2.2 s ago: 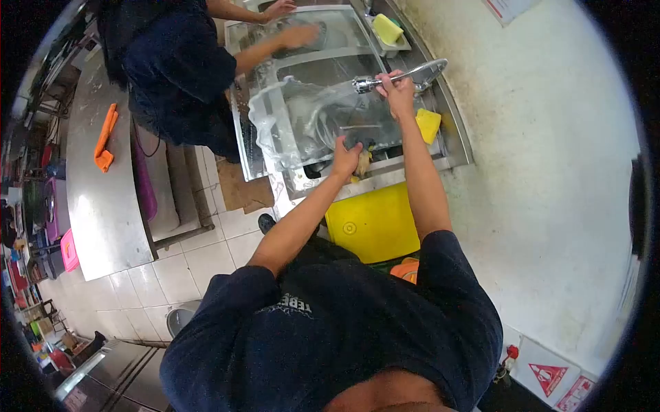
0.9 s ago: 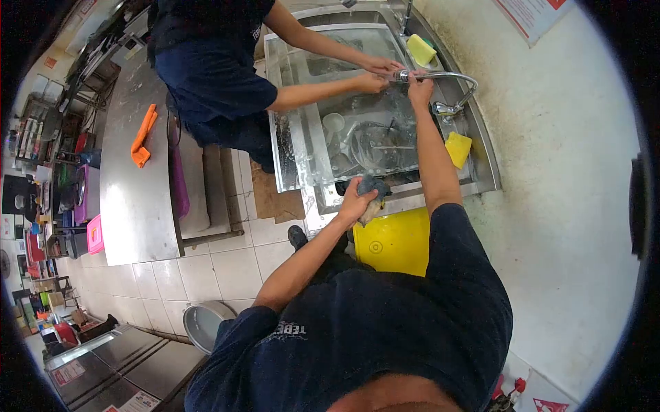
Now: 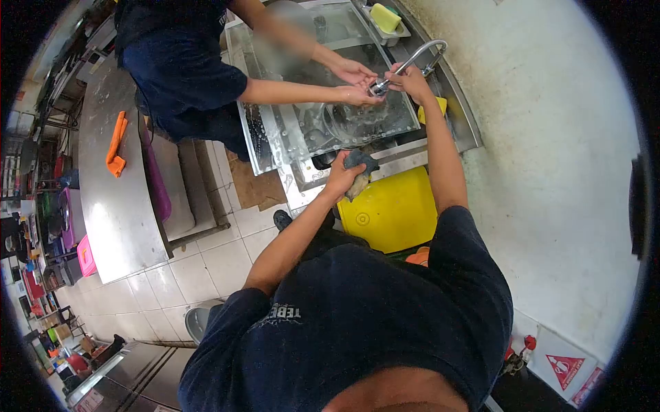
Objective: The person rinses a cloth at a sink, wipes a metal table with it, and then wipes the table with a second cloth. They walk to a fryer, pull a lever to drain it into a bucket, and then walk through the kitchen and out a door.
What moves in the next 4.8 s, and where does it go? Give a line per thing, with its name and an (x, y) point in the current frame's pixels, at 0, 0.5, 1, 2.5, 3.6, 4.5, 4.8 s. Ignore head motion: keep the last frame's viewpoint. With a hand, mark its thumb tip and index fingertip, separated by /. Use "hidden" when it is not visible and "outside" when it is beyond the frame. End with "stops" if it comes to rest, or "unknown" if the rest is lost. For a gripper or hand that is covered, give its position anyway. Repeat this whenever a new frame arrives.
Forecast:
yellow and gray cloth with black trim: (359, 170) (341, 174) (317, 159) (378, 130) (134, 303) (106, 245) (98, 227)
left hand: (364, 165)/(357, 156) (341, 165)/(338, 157) (315, 147)/(300, 140) (378, 111)/(367, 121) (142, 315)/(137, 308) (161, 357)/(167, 355) (128, 346)/(131, 346)
right hand: (387, 75)/(391, 70) (370, 88)/(371, 85) (332, 153)/(305, 151) (390, 114)/(382, 114) (116, 293)/(115, 284) (100, 243)/(99, 232) (92, 224)/(93, 216)

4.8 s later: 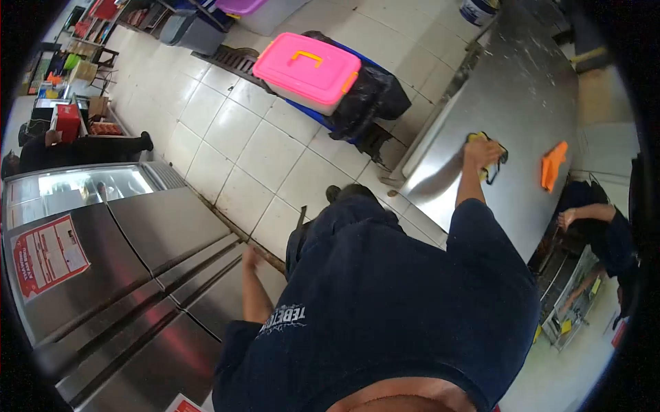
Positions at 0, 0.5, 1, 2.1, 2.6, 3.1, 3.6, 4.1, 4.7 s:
yellow and gray cloth with black trim: (485, 154) (449, 130) (280, 31) outside outside outside (506, 54) (486, 131) (481, 101)
left hand: (249, 245)/(258, 248) (187, 86)/(191, 88) (178, 96)/(183, 96) outside outside outside (522, 48)/(529, 53) (524, 55)/(529, 56) (523, 55)/(528, 57)
right hand: (479, 136)/(495, 142) (457, 117)/(465, 124) (293, 19)/(289, 20) outside outside outside (507, 60)/(509, 76) (497, 136)/(486, 149) (487, 104)/(477, 110)

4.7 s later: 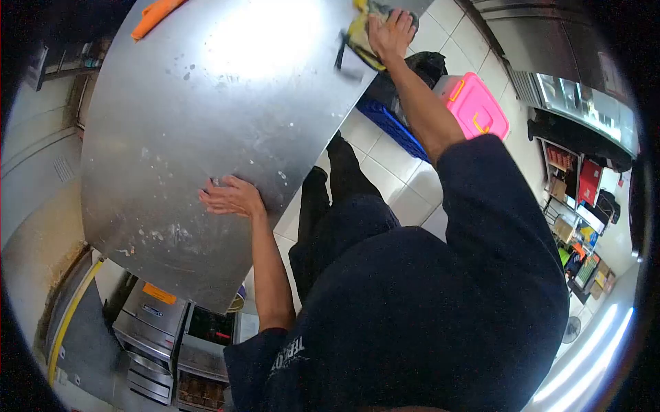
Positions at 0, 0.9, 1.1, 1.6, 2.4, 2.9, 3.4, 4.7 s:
yellow and gray cloth with black trim: (371, 33) (339, 124) (327, 133) (336, 118) (342, 101) (309, 146) (344, 96) (367, 33)
right hand: (364, 27)/(393, 16) (349, 109)/(355, 114) (339, 120)/(344, 119) (340, 107)/(339, 106) (339, 101)/(343, 106) (322, 122)/(338, 121) (339, 89)/(350, 92) (378, 15)/(377, 16)

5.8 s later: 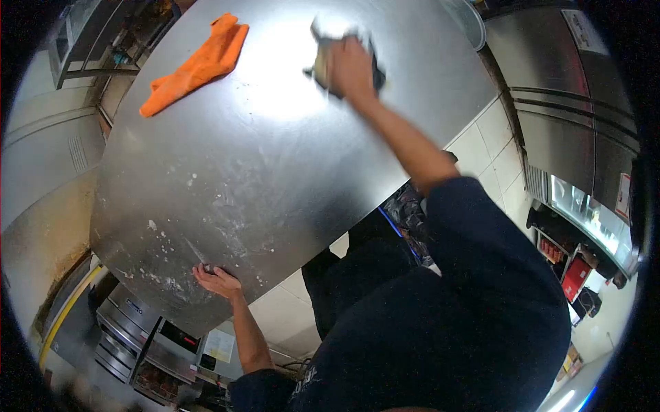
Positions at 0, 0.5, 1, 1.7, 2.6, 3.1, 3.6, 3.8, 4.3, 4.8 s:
yellow and gray cloth with black trim: (343, 64) (305, 70) (240, 173) (240, 173) (260, 144) (259, 98) (208, 34) (158, 161) (176, 113) (214, 133)
orange cloth: (197, 68) (197, 68) (189, 72) (392, 74) stops
right hand: (333, 55)/(337, 54) (289, 56)/(294, 59) (200, 73)/(189, 58) (313, 143)/(313, 114) (249, 159)/(232, 137) (245, 116)/(239, 84) (184, 48)/(188, 27) (157, 177)/(145, 167) (170, 130)/(159, 110) (201, 147)/(188, 126)

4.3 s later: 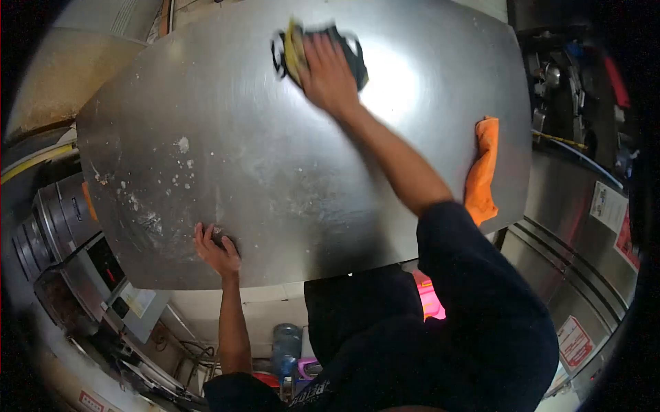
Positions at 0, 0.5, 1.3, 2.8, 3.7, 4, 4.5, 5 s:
yellow and gray cloth with black trim: (322, 60) (345, 111) (341, 45) (323, 108) (296, 246) (305, 200) (313, 183) (259, 177)
right hand: (304, 69)/(311, 41) (325, 112)/(329, 83) (316, 56)/(327, 24) (302, 98)/(312, 69) (296, 245)/(292, 231) (300, 193)/(300, 179) (299, 184)/(303, 175) (264, 167)/(271, 158)

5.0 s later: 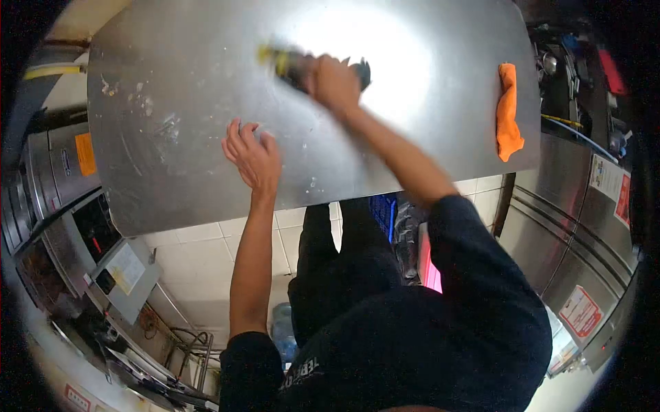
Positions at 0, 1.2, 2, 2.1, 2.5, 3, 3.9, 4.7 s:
yellow and gray cloth with black trim: (315, 72) (290, 102) (368, 166) (365, 165) (388, 122) (401, 111) stops
left hand: (261, 134)/(252, 126) (239, 143)/(233, 137) (241, 139)/(232, 136) (246, 143)/(235, 142) (248, 140)/(235, 138) stops
right hand: (324, 59)/(331, 54) (269, 117)/(273, 99) (365, 161)/(375, 162) (364, 167)/(375, 163) (380, 119)/(390, 113) (371, 163)/(371, 157) (320, 187)/(317, 184) (317, 202)/(312, 198)

